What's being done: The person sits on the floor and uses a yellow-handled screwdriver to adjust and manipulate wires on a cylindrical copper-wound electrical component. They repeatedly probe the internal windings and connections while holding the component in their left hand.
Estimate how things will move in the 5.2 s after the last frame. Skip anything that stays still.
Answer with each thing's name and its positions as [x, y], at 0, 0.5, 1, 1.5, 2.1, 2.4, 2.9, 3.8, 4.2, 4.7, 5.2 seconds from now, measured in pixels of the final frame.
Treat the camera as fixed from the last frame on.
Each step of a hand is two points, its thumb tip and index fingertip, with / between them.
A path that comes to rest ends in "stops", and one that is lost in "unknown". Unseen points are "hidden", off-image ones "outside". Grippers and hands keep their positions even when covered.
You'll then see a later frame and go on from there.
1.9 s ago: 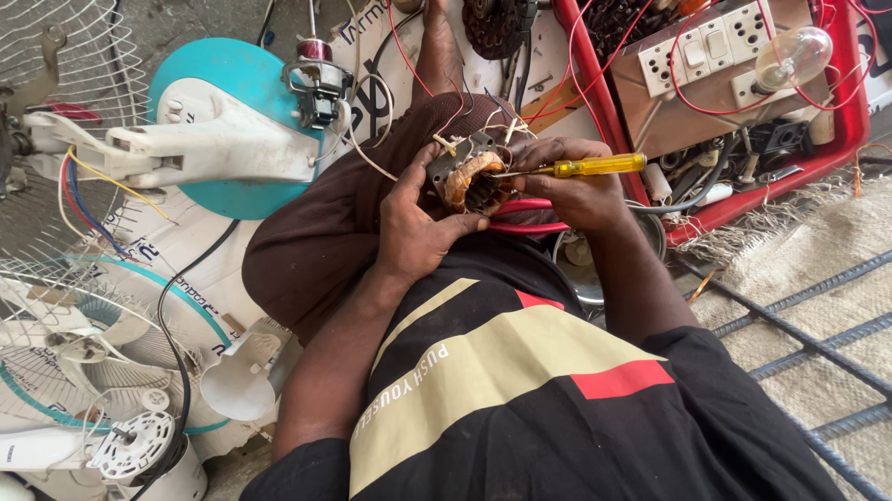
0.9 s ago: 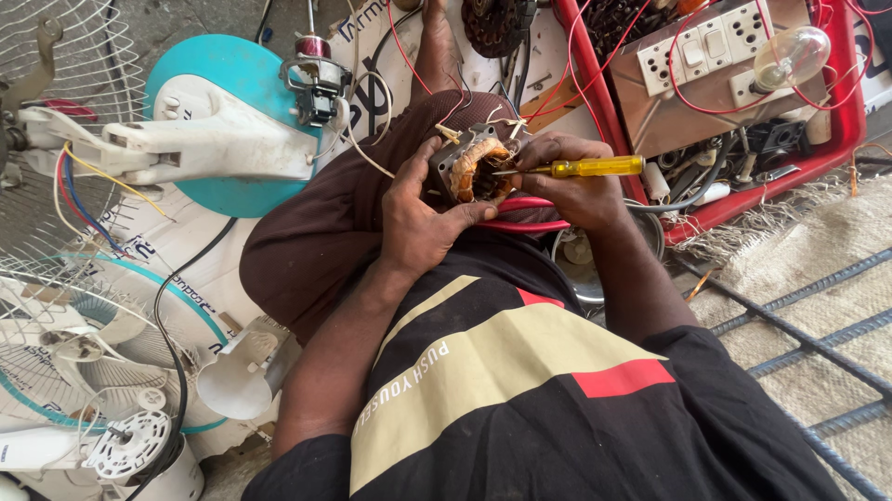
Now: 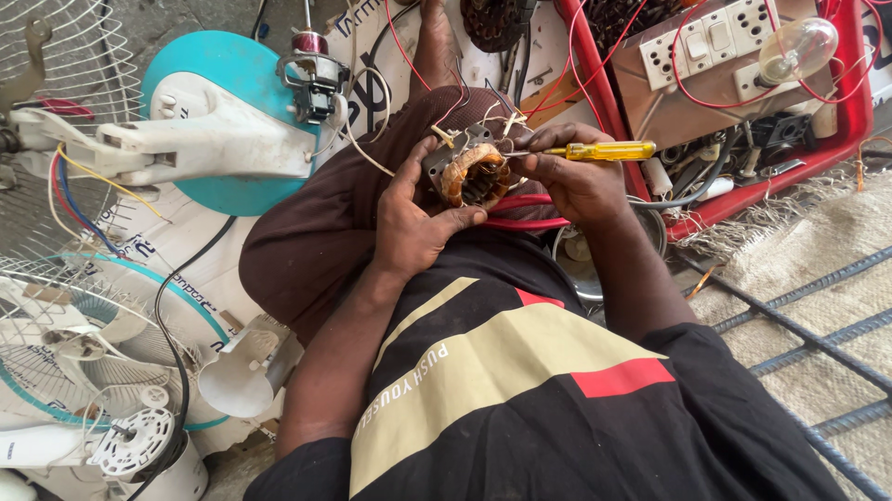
copper-wound motor stator: [471, 173] [470, 174] [470, 174] [470, 173] [469, 168] [461, 154] [463, 141] [200, 304] [52, 471] outside outside
yellow-handled screwdriver: [585, 152] [583, 157] [583, 156] [578, 156] [584, 152] [605, 141] [624, 138] [556, 126] [499, 162] [239, 167] [128, 106]
white fan with teal base: [220, 127] [220, 127] [220, 127] [220, 127] [220, 127] [220, 127] [220, 127] [220, 127] [220, 127] [203, 198] [33, 178]
left hand: [485, 213]/[434, 139] [485, 216]/[434, 139] [485, 218]/[433, 140] [485, 216]/[433, 138] [478, 207]/[429, 134] [456, 174]/[424, 123] [447, 148]/[433, 117] [240, 364]/[132, 278] outside/[7, 422] outside outside
right hand: [535, 160]/[538, 147] [530, 169]/[531, 155] [535, 168]/[537, 155] [522, 168]/[525, 153] [530, 157]/[534, 143] [562, 133]/[566, 119] [581, 129]/[588, 115] [519, 128]/[517, 114] [459, 167]/[450, 157] [227, 210]/[211, 161] [88, 136]/[86, 75]

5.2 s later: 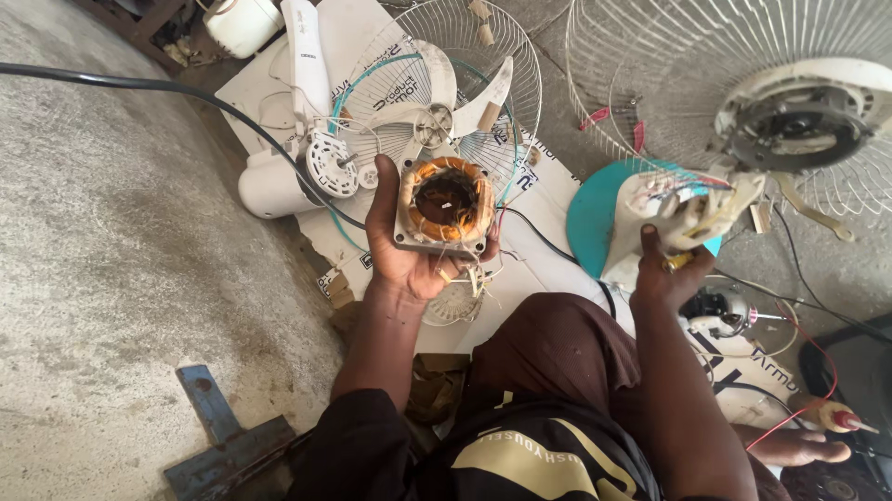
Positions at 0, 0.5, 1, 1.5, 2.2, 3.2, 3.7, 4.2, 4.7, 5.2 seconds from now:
copper-wound motor stator: [446, 203] [485, 214] [509, 229] [529, 227] [578, 232] [590, 241] [598, 241] [613, 284] [654, 293] [641, 277]
yellow-handled screwdriver: [676, 259] [712, 287] [724, 307] [722, 323] [656, 335] [690, 360] [772, 358] [685, 306] [867, 382] [744, 386]
white fan with teal base: [643, 223] [673, 227] stops
left hand: [374, 162]/[470, 172] [416, 178]/[517, 186] [450, 187]/[570, 215] [482, 201]/[561, 204] [529, 203]/[585, 197] [544, 212]/[589, 203] [551, 206]/[604, 206] [598, 253]/[639, 248] [607, 252]/[678, 269] [590, 241]/[671, 257]
right hand: [650, 230]/[693, 235] [693, 262]/[701, 259] [700, 286]/[693, 270] [680, 297]/[682, 280] [608, 299]/[637, 285] [648, 309]/[678, 298] [715, 294]/[756, 276] [629, 278]/[667, 236] [812, 328]/[797, 314] [680, 353]/[733, 347]

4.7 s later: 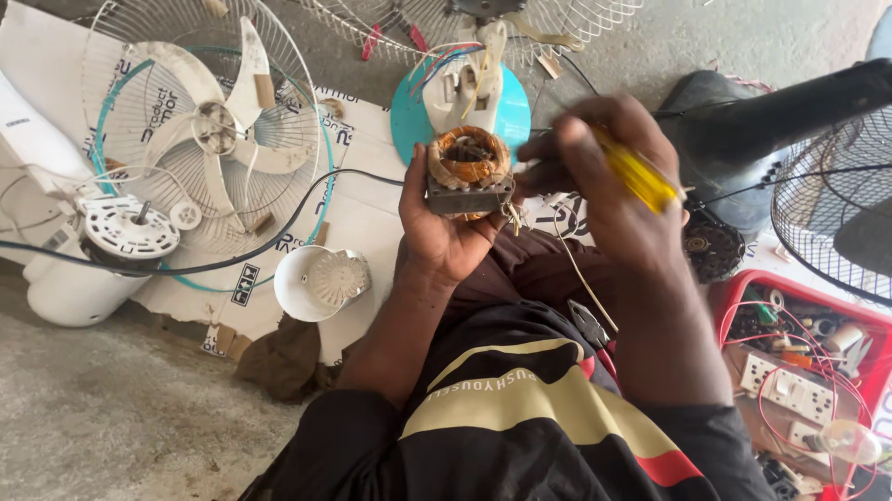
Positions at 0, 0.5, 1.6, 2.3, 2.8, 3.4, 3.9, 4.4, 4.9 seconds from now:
copper-wound motor stator: [468, 171] [450, 161] [462, 164] [470, 174] [478, 190] [449, 165] [443, 159] stops
yellow-handled screwdriver: [627, 167] [569, 219] [613, 182] [686, 158] [624, 132] [664, 163] [535, 226] [625, 221] [634, 210]
left hand: [410, 149]/[479, 138] [386, 145]/[468, 129] [401, 146]/[454, 124] [413, 149]/[480, 133] [438, 169]/[483, 141] [391, 142]/[461, 128] [379, 136]/[446, 119] [380, 135]/[447, 117] [382, 132]/[460, 119]
right hand: [575, 139]/[565, 133] [513, 216]/[548, 190] [558, 188]/[579, 150] [604, 139]/[649, 107] [544, 121]/[580, 78] [581, 136]/[623, 126] [483, 215]/[524, 197] [562, 202]/[600, 181] [577, 202]/[594, 168]

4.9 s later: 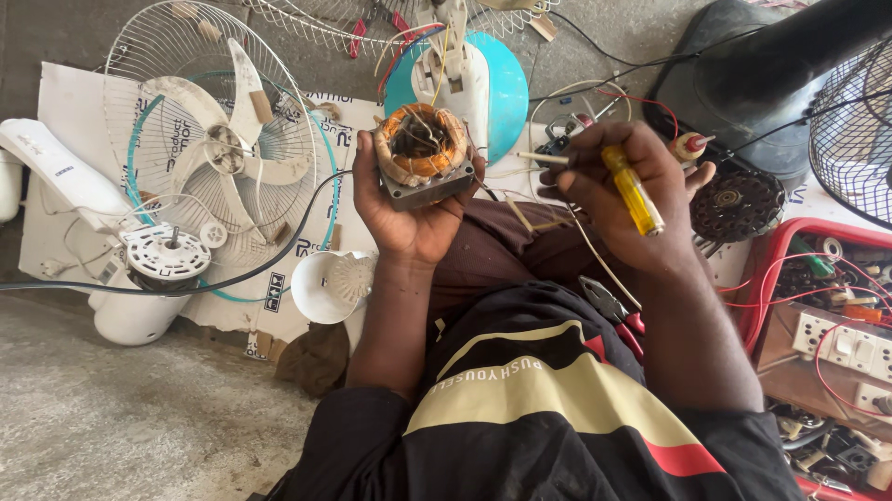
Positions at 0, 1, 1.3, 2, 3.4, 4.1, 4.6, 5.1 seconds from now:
copper-wound motor stator: [425, 153] [438, 142] [433, 152] [415, 168] [388, 157] [436, 169] [444, 169] [446, 165]
yellow-handled screwdriver: [626, 181] [619, 191] [642, 198] [581, 224] [584, 202] [581, 197] [524, 179] [561, 152]
left hand: [353, 139]/[431, 112] [377, 127]/[420, 105] [370, 132]/[436, 114] [338, 156]/[405, 102] [313, 127]/[407, 111] [372, 138]/[428, 116] [403, 140]/[439, 120] [388, 124]/[447, 119]
right hand: [564, 180]/[578, 142] [571, 215]/[580, 163] [592, 194]/[600, 165] [539, 229]/[540, 203] [538, 201]/[546, 171] [529, 196]/[542, 161] [470, 193]/[488, 148] [508, 149]/[517, 126]

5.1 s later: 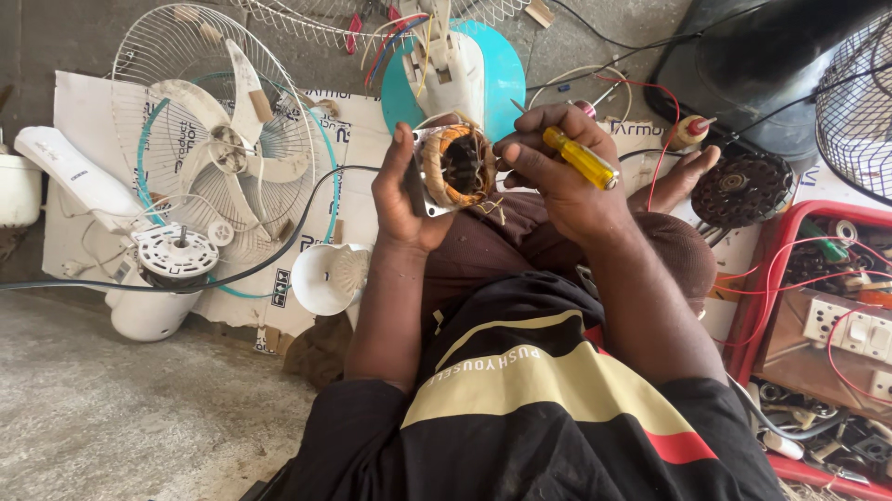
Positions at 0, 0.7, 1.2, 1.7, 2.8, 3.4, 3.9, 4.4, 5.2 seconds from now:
copper-wound motor stator: [453, 167] [451, 161] [459, 157] [474, 144] [766, 311] [727, 313] [723, 307] [717, 285] [697, 284]
yellow-handled screwdriver: [570, 150] [568, 154] [576, 155] [651, 211] [821, 396] [776, 366] [783, 356] [814, 379] [785, 361]
left hand: [394, 128]/[453, 120] [387, 119]/[461, 119] [399, 120]/[463, 118] [425, 106]/[476, 111] [774, 278]/[782, 292] [719, 332]/[741, 289] [710, 341]/[746, 285] [711, 277]/[720, 255] [671, 315]/[723, 253]
right hand: [515, 149]/[524, 125] [518, 149]/[528, 128] [531, 146]/[541, 127] [641, 182]/[612, 174] [826, 407]/[860, 380] [734, 351]/[755, 349] [741, 338]/[754, 339] [805, 367]/[815, 365] [768, 347]/[777, 343]

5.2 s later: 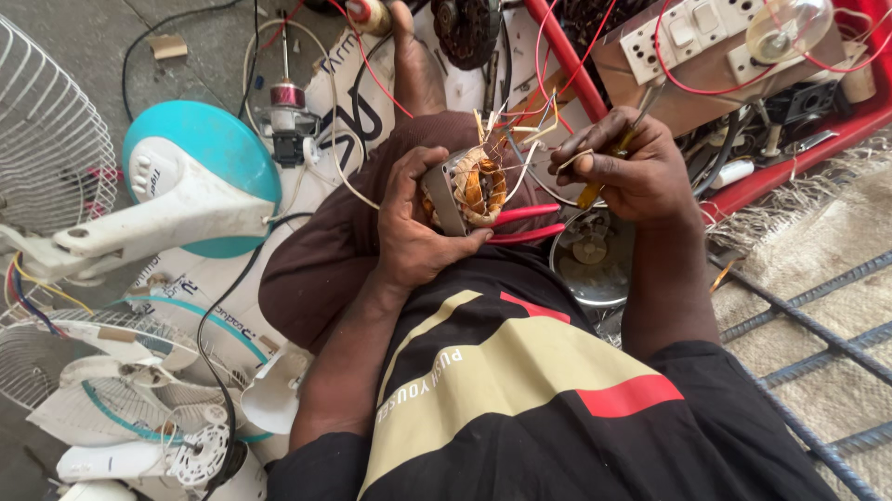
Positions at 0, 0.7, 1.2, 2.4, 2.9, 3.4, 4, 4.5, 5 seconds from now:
copper-wound motor stator: [464, 193] [455, 182] [444, 172] [420, 171] [426, 171] [444, 185] [445, 185] [444, 178] [443, 177]
yellow-handled screwdriver: [615, 153] [601, 176] [580, 161] [540, 173] [542, 169] [575, 135] [476, 133] [469, 121] [464, 106]
left hand: [485, 231]/[442, 155] [468, 219]/[421, 160] [446, 203]/[413, 151] [405, 195]/[400, 149] [420, 203]/[405, 148] [450, 227]/[415, 149] [452, 223]/[418, 147] [446, 218]/[419, 144] [444, 213]/[417, 143]
right hand: [588, 158]/[593, 144] [570, 202]/[574, 188] [561, 141]/[567, 136] [517, 151]/[521, 146] [520, 150]/[526, 143] [553, 100]/[558, 89] [455, 157]/[447, 139] [450, 149]/[449, 135] [450, 141]/[449, 134]

